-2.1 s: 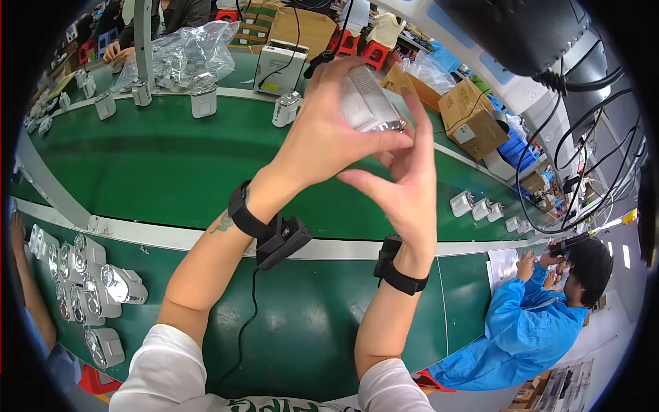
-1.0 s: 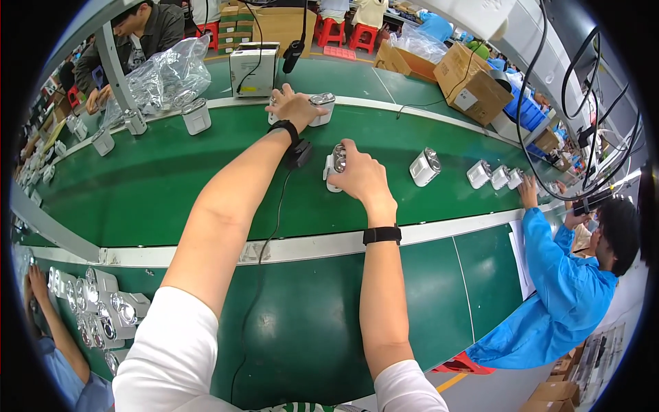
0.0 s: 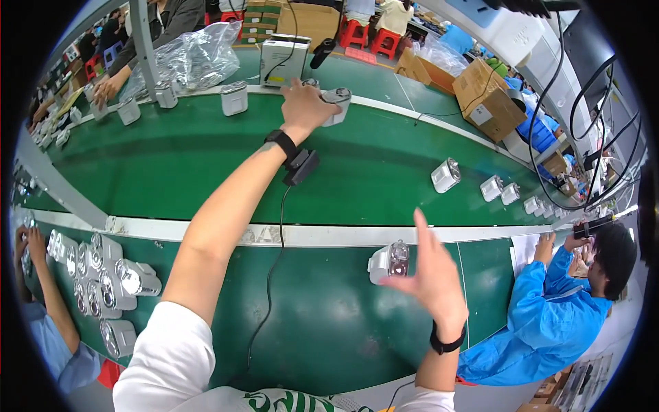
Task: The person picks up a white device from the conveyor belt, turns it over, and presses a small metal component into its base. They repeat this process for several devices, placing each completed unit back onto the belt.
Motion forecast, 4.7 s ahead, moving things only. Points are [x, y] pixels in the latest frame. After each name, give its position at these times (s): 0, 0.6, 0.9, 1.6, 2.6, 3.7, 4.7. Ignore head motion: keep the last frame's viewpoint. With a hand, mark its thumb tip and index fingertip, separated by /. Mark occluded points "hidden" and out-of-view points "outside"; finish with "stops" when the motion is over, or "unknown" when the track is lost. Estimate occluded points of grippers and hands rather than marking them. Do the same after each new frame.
white device with chrome top: [335, 105] [275, 172] [254, 192] [268, 185] [259, 165] [214, 142] [229, 141]
white device with chrome top: [308, 91] [237, 155] [199, 177] [192, 269] hidden [155, 271] [155, 271]
left hand: [337, 112]/[316, 101] [260, 179]/[247, 169] [204, 215]/[208, 199] [202, 302]/[201, 269] [253, 146]/[260, 117] [250, 174]/[182, 94] [271, 180]/[203, 94]
right hand: [382, 276]/[411, 216] [253, 159]/[278, 156] [234, 182]/[263, 171] [257, 183]/[268, 156] [267, 201]/[274, 127] [231, 201]/[249, 118] [223, 206]/[252, 129]

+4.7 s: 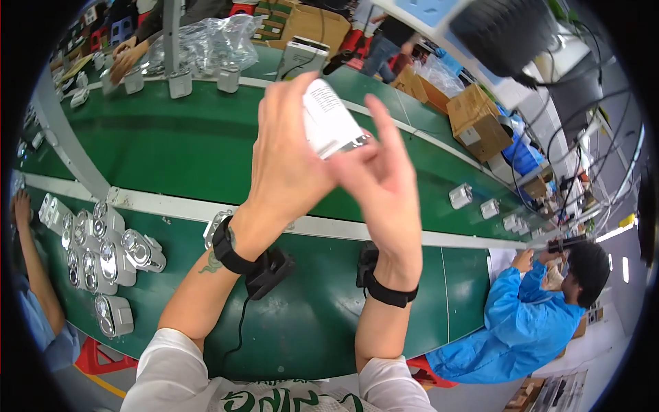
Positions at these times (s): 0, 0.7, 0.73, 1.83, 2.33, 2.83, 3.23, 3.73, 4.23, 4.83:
white device with chrome top: [385, 256] [385, 256] [385, 256] [227, 235] [191, 231] stops
white device with chrome top: [332, 121] [422, 184] [422, 184] [439, 180] stops
white device with chrome top: [217, 229] [231, 236] [230, 237] hidden [162, 225] stops
white device with chrome top: [264, 99] [264, 99] [264, 99] [264, 99] [338, 102] [316, 115] [343, 147] [339, 138] [361, 130] [371, 144]
left hand: [356, 156]/[327, 81] [234, 253]/[231, 205] [231, 251]/[227, 204] [179, 229]/[170, 202] [262, 191]/[272, 164] [303, 125]/[282, 119] [344, 130]/[344, 129] [352, 127]/[336, 119] [383, 150]/[368, 92] [379, 151]/[376, 93]
right hand: [330, 165]/[348, 117] [417, 178]/[434, 169] [418, 178]/[435, 170] [237, 263]/[243, 230] [320, 96]/[354, 92] [304, 127]/[325, 95] [335, 161]/[352, 133] [346, 159]/[359, 130] [375, 155]/[385, 118] [374, 161]/[390, 120]

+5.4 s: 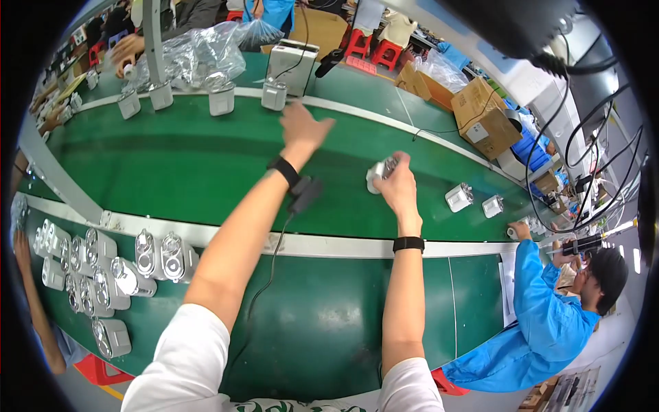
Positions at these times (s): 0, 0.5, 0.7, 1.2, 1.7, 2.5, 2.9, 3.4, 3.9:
white device with chrome top: [382, 174] [404, 170] [416, 177] [444, 194] stops
white device with chrome top: [274, 95] [294, 95] [359, 120] [388, 140] [332, 125] [333, 116] [329, 119] [336, 112] [345, 105]
left hand: [336, 125]/[298, 106] [309, 92]/[282, 82] [354, 114]/[341, 102] [377, 159]/[369, 126] [345, 117]/[327, 106] [361, 142]/[339, 75] [354, 144]/[342, 77] [369, 132]/[345, 80] [377, 140]/[348, 61]
right hand: [377, 176]/[402, 150] [396, 170]/[419, 146] [395, 157]/[426, 129] [365, 146]/[392, 125] [329, 145]/[348, 131] [357, 148]/[366, 112] [354, 148]/[367, 111] [343, 152]/[377, 103] [342, 154]/[401, 114]

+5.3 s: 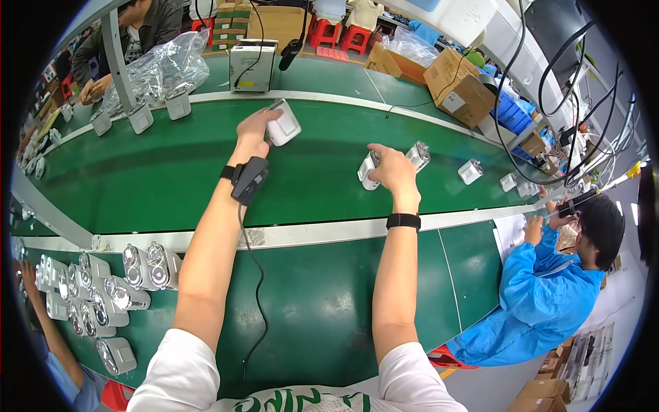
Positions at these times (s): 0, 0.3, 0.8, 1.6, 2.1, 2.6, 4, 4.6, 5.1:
white device with chrome top: [371, 170] [416, 183] stops
white device with chrome top: [282, 122] [299, 116] [303, 117] [254, 107] [239, 105] [232, 112] [350, 174] [348, 198] [348, 198]
white device with chrome top: [177, 103] [177, 103] [177, 103] [177, 103] [177, 103] [177, 103] [221, 92] [306, 112] [289, 128]
left hand: [281, 111]/[274, 106] [307, 119]/[294, 101] [300, 113]/[304, 95] [281, 97]/[269, 82] [290, 117]/[240, 61] [281, 127]/[238, 66] [227, 92]/[208, 78] [305, 121]/[302, 102] [320, 141]/[311, 91]
right hand: [373, 180]/[375, 147] [354, 142]/[376, 109] [294, 136]/[320, 93] [274, 139]/[282, 114] [288, 130]/[294, 92] [280, 131]/[292, 92] [352, 183]/[360, 148] [311, 126]/[343, 102] [309, 137]/[332, 92]

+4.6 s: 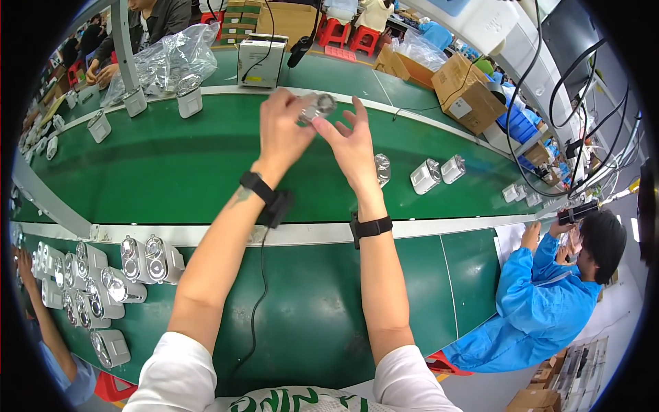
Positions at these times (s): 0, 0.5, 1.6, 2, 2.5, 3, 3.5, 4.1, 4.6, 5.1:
white device with chrome top: [164, 260] [164, 260] [164, 260] [164, 260] [164, 260] [164, 260] [164, 260] [197, 208] [272, 107] [268, 88]
white device with chrome top: [315, 108] [325, 117] [262, 101] [267, 105] [261, 111] [271, 149] [308, 188] hidden hidden hidden
left hand: [311, 119]/[309, 99] [327, 139]/[320, 88] [295, 115]/[251, 61] [292, 123]/[261, 66] [287, 129]/[257, 73] [279, 129]/[264, 119] [264, 161]/[246, 142] [262, 201]/[239, 166] [238, 127]/[238, 96] [235, 120]/[231, 71]
right hand: [318, 124]/[350, 101] [316, 135]/[341, 90] [291, 128]/[297, 95] [285, 127]/[298, 89] [288, 135]/[291, 98] [253, 164]/[272, 125] [300, 187]/[314, 151] [174, 241]/[175, 186] [239, 148]/[262, 93] [245, 141]/[263, 109]

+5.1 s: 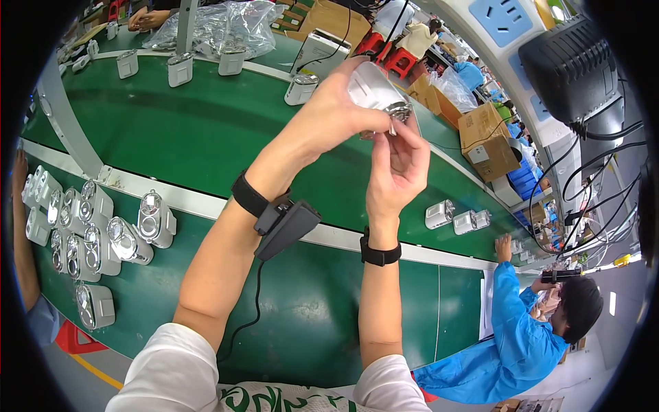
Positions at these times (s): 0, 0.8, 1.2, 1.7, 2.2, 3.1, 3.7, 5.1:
white device with chrome top: [377, 95] [392, 109] [394, 109] [411, 121] [410, 110] [428, 134] [425, 136] [420, 197]
white device with chrome top: [301, 89] [301, 89] [301, 89] hidden hidden hidden hidden [422, 130]
left hand: [397, 121]/[376, 70] [394, 135]/[409, 63] [398, 135]/[415, 67] [418, 150]/[450, 80] [429, 143]/[433, 69] [449, 161]/[465, 92] [453, 126]/[435, 103] [410, 147]/[423, 107]
right hand: [369, 137]/[397, 118] [401, 144]/[415, 99] [410, 143]/[423, 102] [412, 168]/[434, 104] [419, 155]/[437, 104] [414, 167]/[495, 106] [402, 158]/[471, 102] [412, 140]/[436, 117]

